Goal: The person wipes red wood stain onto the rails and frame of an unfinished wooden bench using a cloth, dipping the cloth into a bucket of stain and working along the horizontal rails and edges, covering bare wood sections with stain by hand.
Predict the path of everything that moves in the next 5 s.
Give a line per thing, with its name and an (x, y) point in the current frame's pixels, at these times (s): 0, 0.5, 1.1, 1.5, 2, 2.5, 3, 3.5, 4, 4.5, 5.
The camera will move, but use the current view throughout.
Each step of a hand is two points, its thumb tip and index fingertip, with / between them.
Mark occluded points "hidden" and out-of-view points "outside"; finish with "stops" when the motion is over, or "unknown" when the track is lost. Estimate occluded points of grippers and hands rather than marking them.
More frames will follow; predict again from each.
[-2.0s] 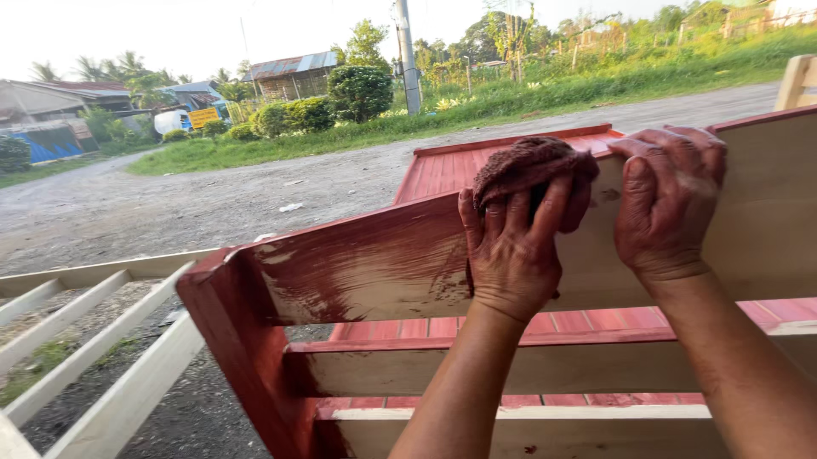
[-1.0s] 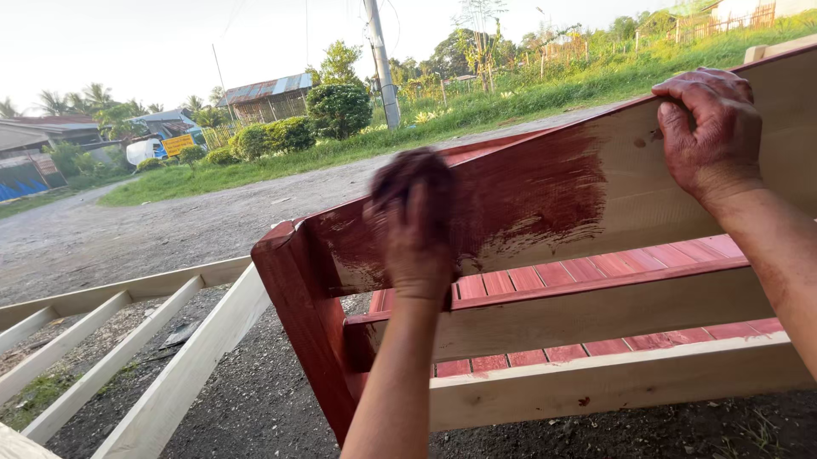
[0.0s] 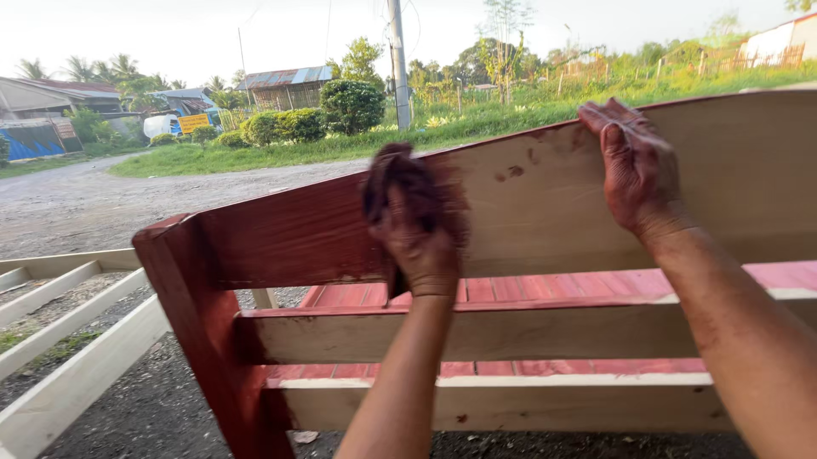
red-stained cloth rag: (403, 196) (558, 145) (257, 241) (336, 237) (625, 198) (417, 233) (266, 260) (605, 150) (487, 155) (230, 225) (254, 278)
left hand: (416, 187)/(393, 162) (583, 190)/(591, 136) (277, 227)/(240, 198) (361, 228)/(311, 215) (637, 242)/(667, 195) (421, 268)/(429, 226) (284, 245)/(221, 246) (642, 196)/(640, 141) (484, 210)/(503, 153) (255, 247)/(209, 196) (269, 285)/(226, 262)
right hand: (606, 122)/(581, 109) (611, 118)/(603, 95) (647, 162)/(666, 110) (643, 162)/(662, 112) (705, 154)/(669, 119) (640, 223)/(670, 172) (632, 232)/(662, 187) (655, 221)/(662, 179) (655, 219)/(669, 180) (651, 216)/(685, 182) (643, 219)/(684, 183)

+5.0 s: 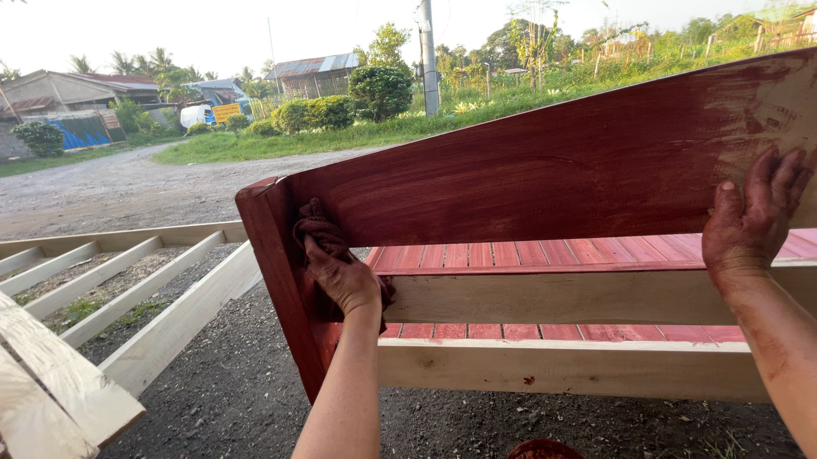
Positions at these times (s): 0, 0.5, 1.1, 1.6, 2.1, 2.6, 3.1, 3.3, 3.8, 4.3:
red-stained cloth rag: (327, 242) (331, 245) (328, 252) (419, 286) (531, 283) (348, 285) (398, 288) (329, 288) (476, 291) (377, 288)
left hand: (340, 250)/(303, 226) (340, 244)/(294, 211) (344, 253)/(292, 236) (441, 278)/(404, 263) (508, 313)/(539, 288) (376, 270)/(357, 269) (419, 295)/(368, 282) (355, 287)/(299, 278) (486, 292)/(469, 269) (394, 308)/(361, 273)
right hand: (723, 186)/(770, 149) (647, 214)/(687, 175) (643, 221)/(688, 178) (650, 219)/(676, 182) (660, 232)/(669, 201) (588, 280)/(606, 254) (584, 271)/(601, 250) (586, 271)/(602, 251) (581, 269)/(599, 249) (589, 272)/(606, 250)

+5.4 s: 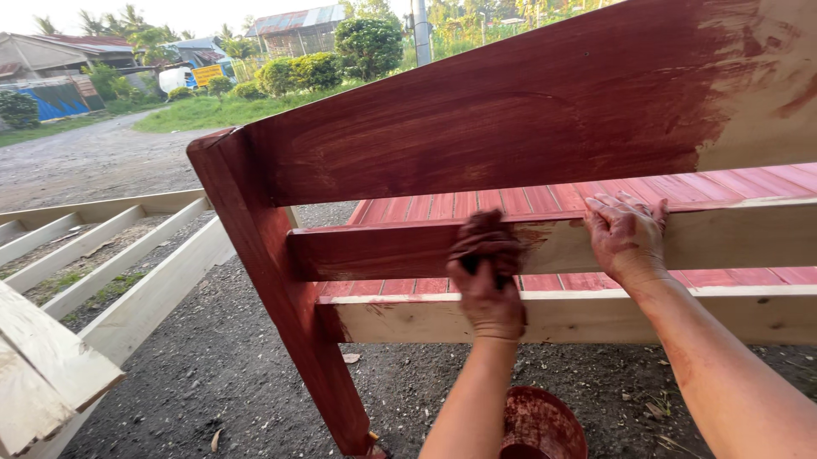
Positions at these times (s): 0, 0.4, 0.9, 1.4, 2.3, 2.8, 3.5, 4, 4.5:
red-stained cloth rag: (486, 246) (534, 248) (482, 248) (507, 274) (466, 269) (335, 262) (311, 256) (359, 266) (339, 271)
left hand: (501, 264)/(502, 248) (521, 277)/(535, 250) (476, 274)/(488, 254) (494, 295)/(522, 287) (457, 287)/(477, 276) (311, 276)/(309, 253) (326, 258)/(285, 238) (385, 268)/(338, 266) (301, 284)/(306, 257)
right hand: (580, 202)/(581, 192) (589, 190)/(592, 194) (598, 184)/(580, 201) (594, 190)/(579, 199) (593, 194)/(582, 201) (584, 198)/(586, 198) stops

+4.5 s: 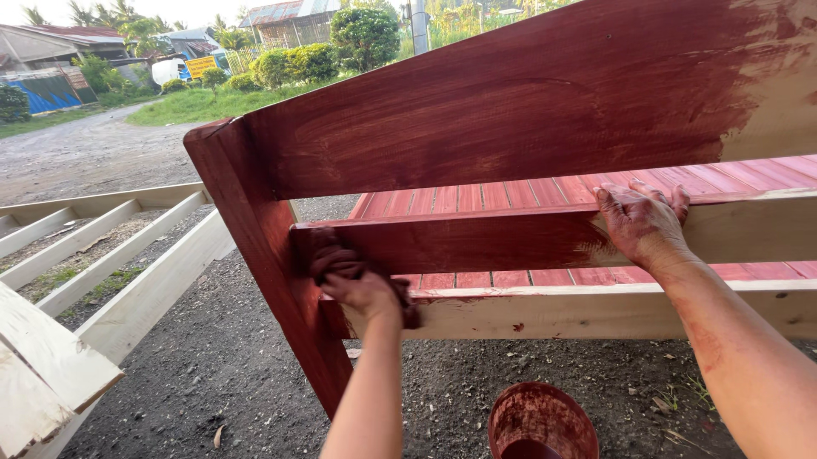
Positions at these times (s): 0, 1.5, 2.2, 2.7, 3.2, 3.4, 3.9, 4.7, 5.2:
red-stained cloth rag: (342, 266) (366, 226) (659, 215) (518, 257) (607, 254) (667, 246) (501, 269) (488, 272) (375, 276)
left hand: (304, 279)/(308, 252) (376, 251)/(369, 212) (672, 245)/(693, 209) (496, 295)/(523, 273) (606, 278)/(627, 275) (694, 276)/(706, 269) (502, 294)/(523, 288) (473, 302)/(498, 292) (369, 296)/(385, 270)
right hand: (595, 186)/(597, 184) (617, 202)/(603, 183) (765, 178)/(723, 163) (734, 181)/(704, 184) (737, 173)/(698, 180) (738, 172)/(700, 178) (734, 178)/(703, 180) (744, 174)/(716, 180) (739, 176)/(720, 182)

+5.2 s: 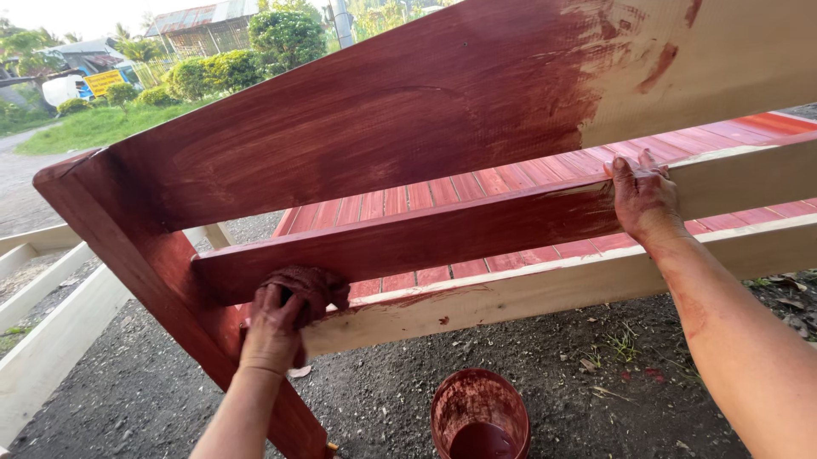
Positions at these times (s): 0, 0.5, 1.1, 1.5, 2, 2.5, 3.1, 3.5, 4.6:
red-stained cloth rag: (301, 292) (382, 304) (278, 318) (352, 310) (287, 318) (428, 292) (418, 295) (285, 318) (559, 271)
left hand: (298, 314)/(310, 285) (387, 314)/(384, 295) (285, 309)/(279, 290) (361, 307)/(356, 285) (298, 310)/(292, 291) (453, 289)/(446, 266) (424, 305)/(424, 282) (283, 316)/(287, 295) (596, 283)/(588, 258)
right hand: (613, 156)/(603, 162) (600, 162)/(611, 151) (540, 234)/(559, 204) (493, 270)/(493, 247) (568, 269)/(555, 252) (565, 273)/(548, 250) (570, 276)/(554, 252) (573, 278)/(557, 252) (608, 228)/(601, 238)

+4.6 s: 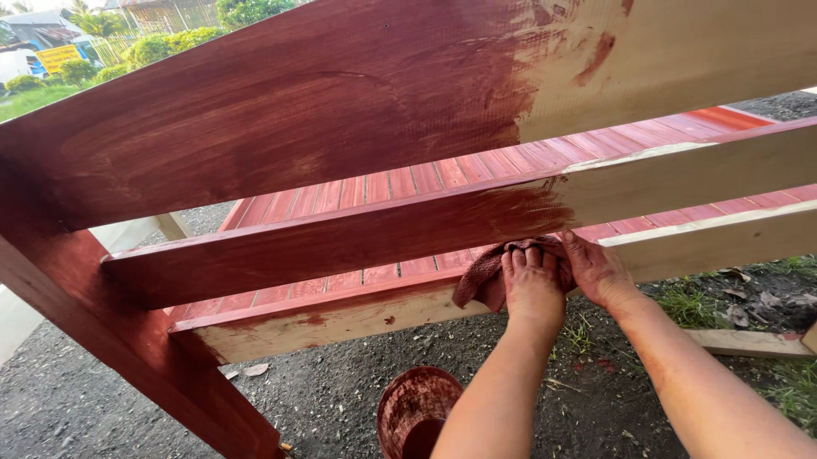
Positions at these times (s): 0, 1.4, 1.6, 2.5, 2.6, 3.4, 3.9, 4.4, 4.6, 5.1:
red-stained cloth rag: (513, 266) (297, 329) (303, 327) (209, 334) (226, 330) (205, 329) (221, 330) (329, 322) (310, 329) (244, 350)
left hand: (548, 278)/(542, 253) (287, 320)/(282, 303) (287, 322)/(291, 302) (169, 346)/(181, 326) (193, 343)/(208, 321) (181, 318)/(185, 311) (180, 337)/(193, 319) (299, 328)/(314, 303) (291, 327)/(296, 313) (224, 345)/(235, 340)
right hand: (558, 224)/(555, 233) (470, 270)/(503, 241) (475, 272)/(505, 243) (480, 267)/(509, 237) (480, 267)/(508, 236) (477, 269)/(505, 238) (477, 267)/(506, 239) (472, 266)/(501, 236) (472, 266)/(502, 235) (480, 265)/(507, 232)

